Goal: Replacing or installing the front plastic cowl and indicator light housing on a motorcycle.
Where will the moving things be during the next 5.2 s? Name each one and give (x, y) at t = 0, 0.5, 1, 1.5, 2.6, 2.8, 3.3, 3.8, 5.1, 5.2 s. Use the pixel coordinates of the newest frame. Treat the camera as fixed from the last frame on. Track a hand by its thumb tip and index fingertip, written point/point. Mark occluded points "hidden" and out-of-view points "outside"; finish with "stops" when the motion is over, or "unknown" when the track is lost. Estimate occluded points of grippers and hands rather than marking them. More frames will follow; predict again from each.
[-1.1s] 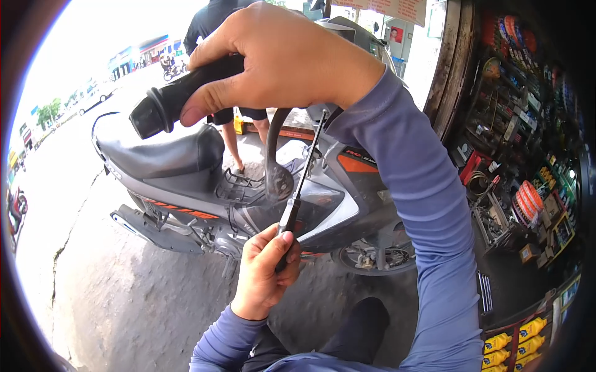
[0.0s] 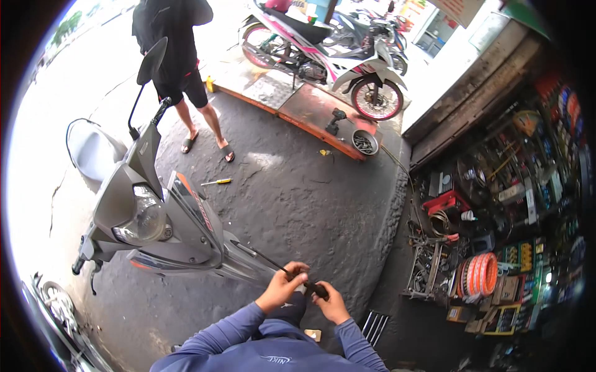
long black-handled screwdriver: (286, 272) (312, 207) (245, 163) (218, 172) (187, 159) (179, 168) (163, 184) (162, 181) (166, 169) (167, 168)
left hand: (307, 274)/(310, 270) (302, 194)/(305, 200) (253, 189)/(251, 191) (203, 208)/(205, 210) (170, 183)/(171, 183) (153, 200)/(155, 198) (140, 225)/(134, 221) (147, 201)/(141, 198) (142, 219)/(132, 236) (141, 217)/(132, 232)
right hand: (316, 295)/(317, 284) (333, 212)/(336, 208) (260, 154)/(258, 151) (235, 163)/(231, 163) (198, 144)/(192, 145) (193, 154)/(186, 152) (179, 163)/(171, 163) (177, 160)/(171, 161) (179, 160)/(169, 159) (177, 157)/(169, 155)

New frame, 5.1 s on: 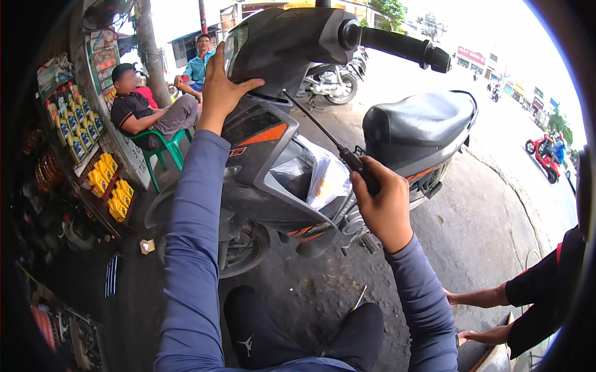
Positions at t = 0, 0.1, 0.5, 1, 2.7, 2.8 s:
long black-handled screwdriver: (332, 140) (332, 140) (331, 144) (391, 302) hidden hidden
yellow-handled screwdriver: (359, 299) (359, 299) (359, 299) (359, 299) outside outside
left hand: (262, 81)/(222, 43) (269, 83)/(227, 45) (266, 80)/(230, 43) (250, 309)/(245, 299) outside unknown
right hand: (354, 182)/(361, 160) (361, 180)/(364, 155) (355, 187)/(359, 162) (376, 323)/(377, 324) outside outside

